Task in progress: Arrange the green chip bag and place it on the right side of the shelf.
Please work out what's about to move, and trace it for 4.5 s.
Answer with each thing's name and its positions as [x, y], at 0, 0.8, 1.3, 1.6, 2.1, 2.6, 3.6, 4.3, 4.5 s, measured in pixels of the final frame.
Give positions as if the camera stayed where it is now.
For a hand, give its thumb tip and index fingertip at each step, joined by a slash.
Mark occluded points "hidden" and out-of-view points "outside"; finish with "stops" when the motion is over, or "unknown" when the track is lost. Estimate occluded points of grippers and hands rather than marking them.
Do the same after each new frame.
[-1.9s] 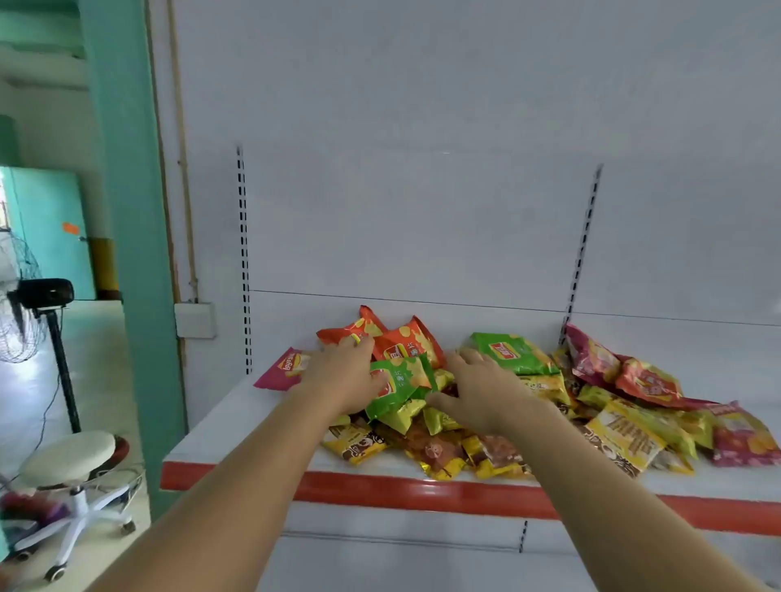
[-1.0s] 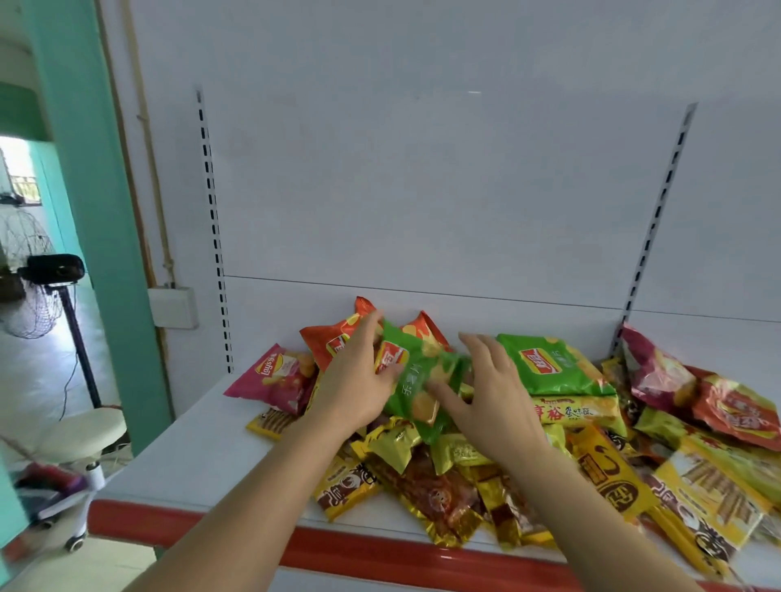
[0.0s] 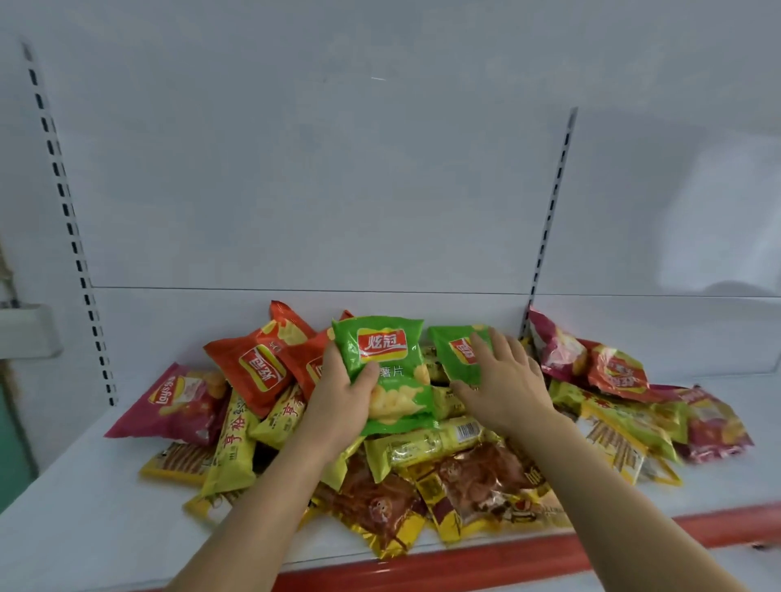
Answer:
green chip bag: [386, 370] [415, 362] [432, 337] [513, 332] outside hidden hidden hidden hidden
green chip bag: [461, 352] [481, 342] [477, 337] [575, 362] outside outside outside outside outside
left hand: [373, 356]/[361, 336] [402, 349]/[388, 332] [463, 305]/[433, 312] [536, 350]/[512, 328] outside outside outside outside outside
right hand: [452, 374]/[473, 327] [474, 364]/[482, 330] [503, 376]/[470, 330] [586, 368]/[612, 315] outside outside outside outside outside

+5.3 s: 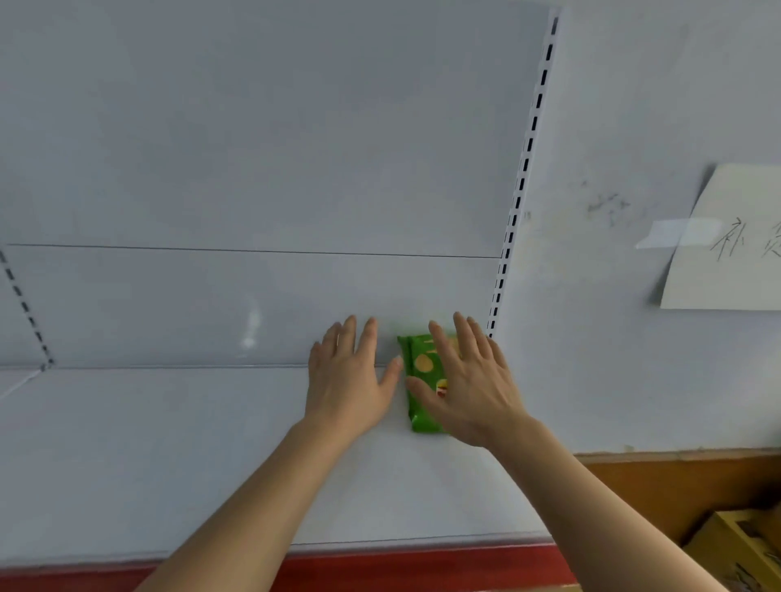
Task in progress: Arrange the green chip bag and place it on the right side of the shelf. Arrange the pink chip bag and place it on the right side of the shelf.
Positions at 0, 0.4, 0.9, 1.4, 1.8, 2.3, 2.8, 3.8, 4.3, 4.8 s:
left hand: [394, 353]/[368, 313] [200, 370]/[170, 319] outside outside outside outside outside outside outside outside
right hand: [409, 372]/[434, 317] [219, 395]/[256, 321] outside outside outside outside outside outside outside outside

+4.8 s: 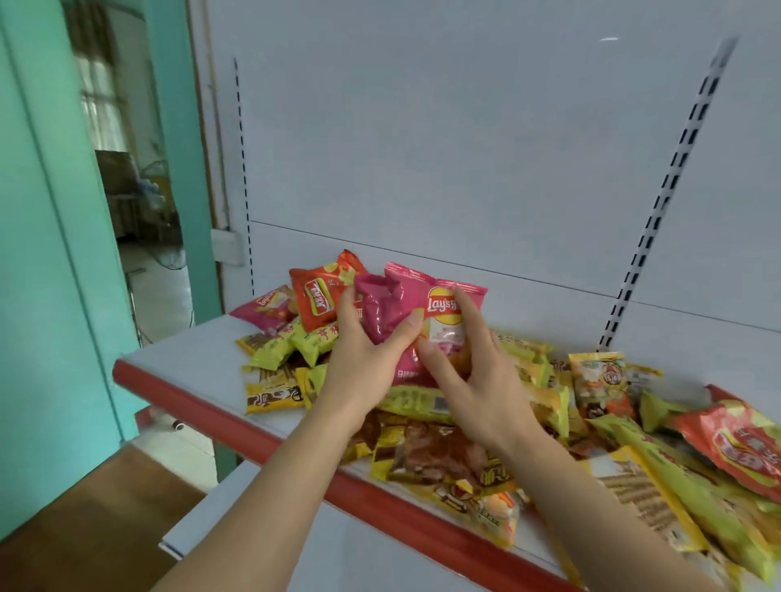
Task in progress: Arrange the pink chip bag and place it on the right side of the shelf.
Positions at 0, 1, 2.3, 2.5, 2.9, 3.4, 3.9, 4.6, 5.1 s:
pink Lay's chip bag: [377, 305] [287, 297] [264, 279] [303, 278] [456, 320] outside outside hidden hidden
pink Lay's chip bag: [436, 320] [340, 298] [318, 288] [359, 302] [542, 373] outside hidden hidden hidden
pink Lay's chip bag: [267, 309] [271, 305] [217, 270] [253, 271] [387, 305] outside outside hidden hidden
left hand: [425, 311]/[362, 275] [261, 301]/[253, 293] [221, 241]/[225, 210] [249, 239]/[254, 237] [423, 327]/[409, 284] outside unknown
right hand: [422, 342]/[453, 283] [303, 297]/[326, 288] [236, 284]/[283, 284] [277, 296]/[317, 302] [445, 379]/[506, 365] outside unknown

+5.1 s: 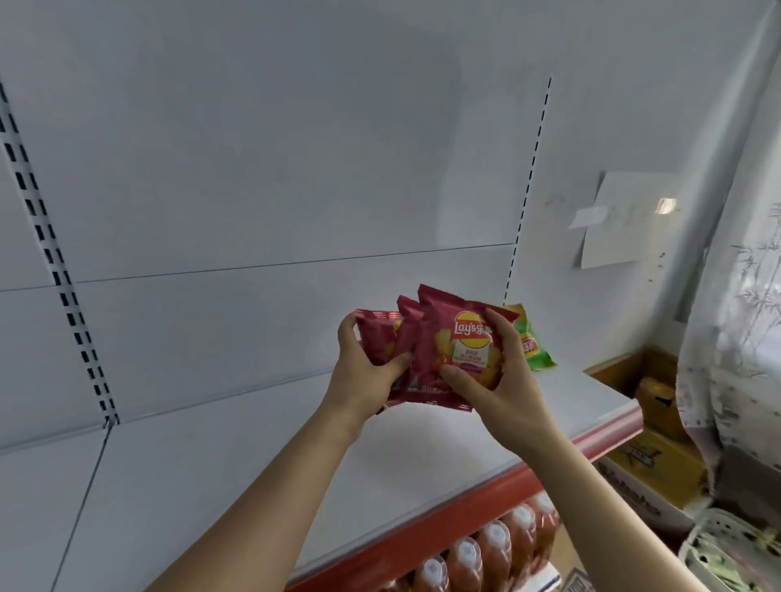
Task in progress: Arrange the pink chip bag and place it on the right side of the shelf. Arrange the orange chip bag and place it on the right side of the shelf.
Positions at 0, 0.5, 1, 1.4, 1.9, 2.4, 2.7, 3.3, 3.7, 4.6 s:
pink Lay's chip bag: [411, 332] [425, 316] [428, 322] [428, 322] [428, 322] hidden hidden hidden hidden hidden
pink Lay's chip bag: [461, 345] [438, 360] [442, 363] [460, 350] stops
pink Lay's chip bag: [379, 338] [396, 332] [397, 332] [399, 339] stops
left hand: [414, 350]/[369, 311] [428, 349]/[380, 324] [421, 339]/[368, 307] [381, 369]/[336, 332] outside unknown
right hand: [443, 369]/[480, 311] [461, 363]/[468, 317] [461, 359]/[471, 311] [418, 381]/[426, 330] outside/[49, 443] unknown

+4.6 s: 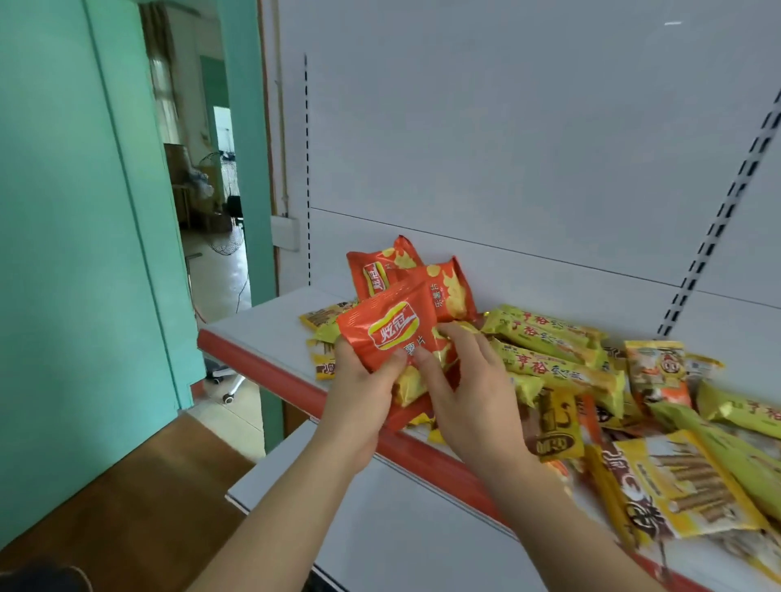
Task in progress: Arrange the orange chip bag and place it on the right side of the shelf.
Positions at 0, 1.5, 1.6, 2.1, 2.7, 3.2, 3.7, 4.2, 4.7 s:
orange chip bag: [394, 338] [334, 219] [325, 220] [310, 227] [308, 215] [354, 215] [624, 285] hidden hidden
orange chip bag: [445, 293] [343, 273] [332, 271] [323, 274] [325, 250] [367, 250] [640, 334] hidden hidden
orange chip bag: [381, 270] [381, 270] [381, 270] [369, 278] [302, 221] [347, 249] [708, 410] hidden hidden
left hand: [403, 345]/[379, 324] [314, 248]/[309, 241] [304, 247]/[300, 242] [296, 249]/[294, 244] [304, 230]/[302, 230] [320, 214]/[358, 231] [648, 330]/[609, 314] unknown
right hand: [421, 349]/[438, 322] [377, 254]/[382, 237] [381, 274]/[380, 236] [365, 265]/[401, 269] [316, 222]/[319, 216] [329, 239]/[401, 201] [702, 384]/outside unknown

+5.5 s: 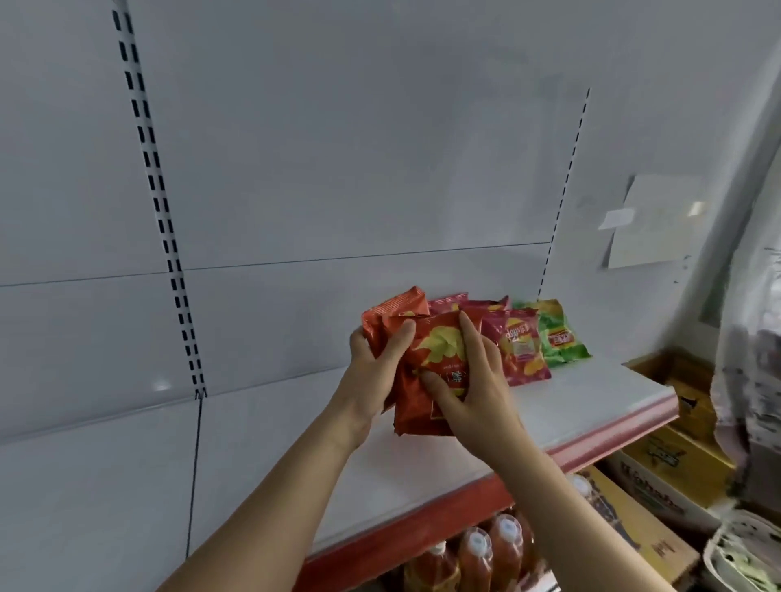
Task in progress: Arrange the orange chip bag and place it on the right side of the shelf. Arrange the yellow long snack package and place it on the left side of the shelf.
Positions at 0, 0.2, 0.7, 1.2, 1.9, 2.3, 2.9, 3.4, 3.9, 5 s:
orange chip bag: [436, 370] [426, 359] [418, 369] [411, 374] [411, 374] hidden hidden hidden hidden hidden
left hand: [412, 320]/[388, 326] [422, 330]/[393, 327] [410, 328]/[360, 323] [395, 344]/[335, 325] outside unknown
right hand: [423, 372]/[462, 311] [418, 367]/[446, 313] [416, 359]/[435, 316] [414, 365]/[425, 325] outside outside outside unknown

